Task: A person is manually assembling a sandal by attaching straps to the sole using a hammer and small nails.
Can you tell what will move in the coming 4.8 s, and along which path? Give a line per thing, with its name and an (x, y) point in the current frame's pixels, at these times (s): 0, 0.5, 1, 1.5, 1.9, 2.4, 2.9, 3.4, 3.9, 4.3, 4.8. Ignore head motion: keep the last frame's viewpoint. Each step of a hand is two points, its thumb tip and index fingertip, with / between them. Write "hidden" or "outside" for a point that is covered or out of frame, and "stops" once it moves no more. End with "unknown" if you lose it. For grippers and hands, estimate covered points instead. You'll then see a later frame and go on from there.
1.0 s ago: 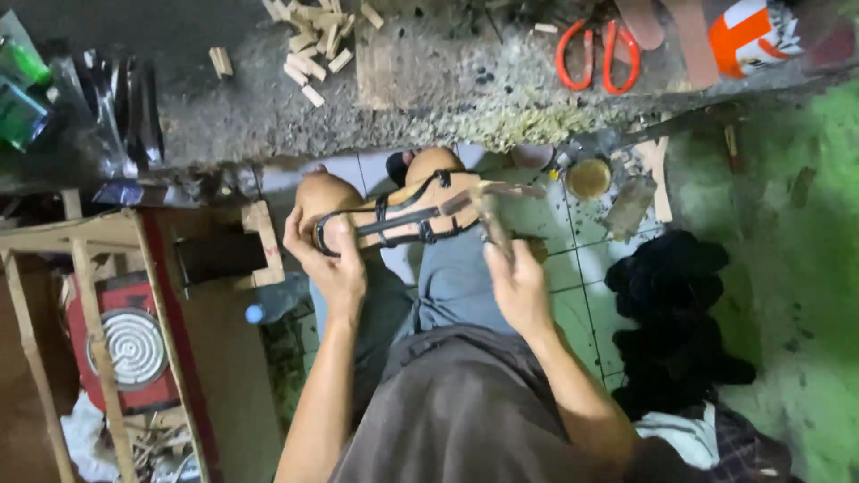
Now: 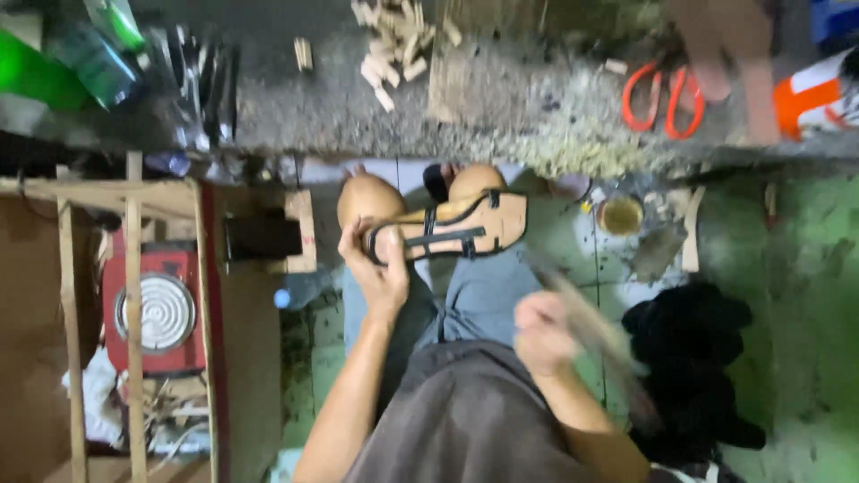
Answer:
tan sandal with black straps on a last: (447, 229) (441, 229) (419, 216) (422, 227) (439, 232) (442, 232) (453, 221) (456, 217) (457, 212) (454, 212) (472, 218)
wooden-handled hammer: (591, 329) (591, 80) (597, 102) stops
small beige rectangular piece: hidden hidden hidden hidden (467, 96) (469, 150) (439, 246) (439, 243) (450, 229) (465, 102) (456, 243)
small beige rectangular piece: hidden hidden hidden hidden (464, 102) (461, 105) (461, 105) (461, 105) (461, 105) (458, 113) (456, 246)
left hand: (392, 234)/(352, 219) (391, 241)/(347, 226) (390, 237)/(357, 221) (391, 236)/(360, 221) (392, 240)/(365, 223) (398, 236)/(383, 220) (414, 245)/(421, 226) (432, 248)/(425, 220) (441, 246)/(416, 198) (460, 239)/(408, 193) (455, 253)/(456, 238)
right hand: (561, 324)/(545, 321) (575, 105)/(599, 91) (415, 69)/(423, 70) (412, 74)/(415, 77) (462, 105)/(461, 103) (483, 159)/(484, 157) (453, 242)/(453, 235) (452, 242)/(453, 236) (461, 225)/(470, 218) (462, 108)/(466, 103) (463, 233)/(460, 228)

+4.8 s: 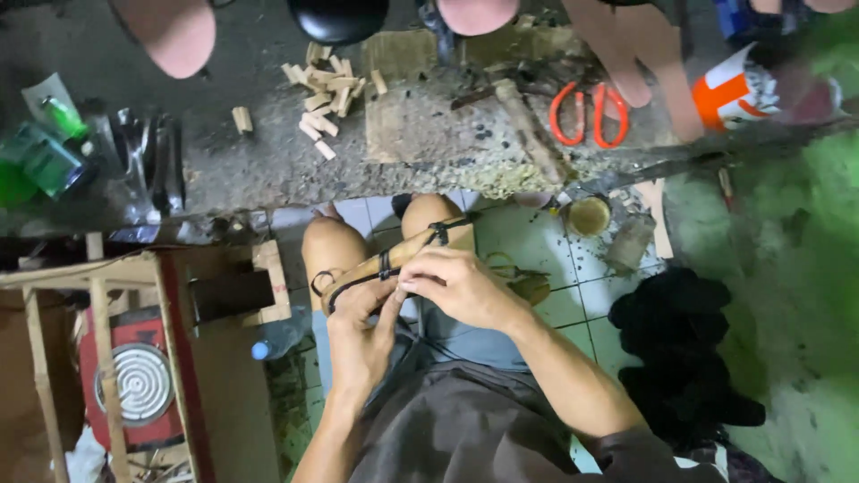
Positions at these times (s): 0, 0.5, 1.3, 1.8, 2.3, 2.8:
orange-handled scissors: (589, 103) (585, 100) (442, 324) (450, 326) (540, 127) (571, 145)
small beige rectangular piece: (403, 284) (411, 293) (398, 258) (401, 264) (398, 294) (413, 289)
small beige rectangular piece: (403, 287) (412, 295) (400, 260) (403, 267) (398, 295) (413, 290)
left hand: (406, 292)/(405, 278) (407, 301)/(412, 293) (392, 262)/(394, 257) (399, 265)/(400, 262) (395, 302)/(399, 291) (383, 312)/(381, 297)
right hand: (405, 274)/(401, 271) (584, 115)/(597, 100) (433, 322)/(414, 301) (434, 325)/(425, 307) (536, 144)/(543, 133) (427, 294)/(423, 299)

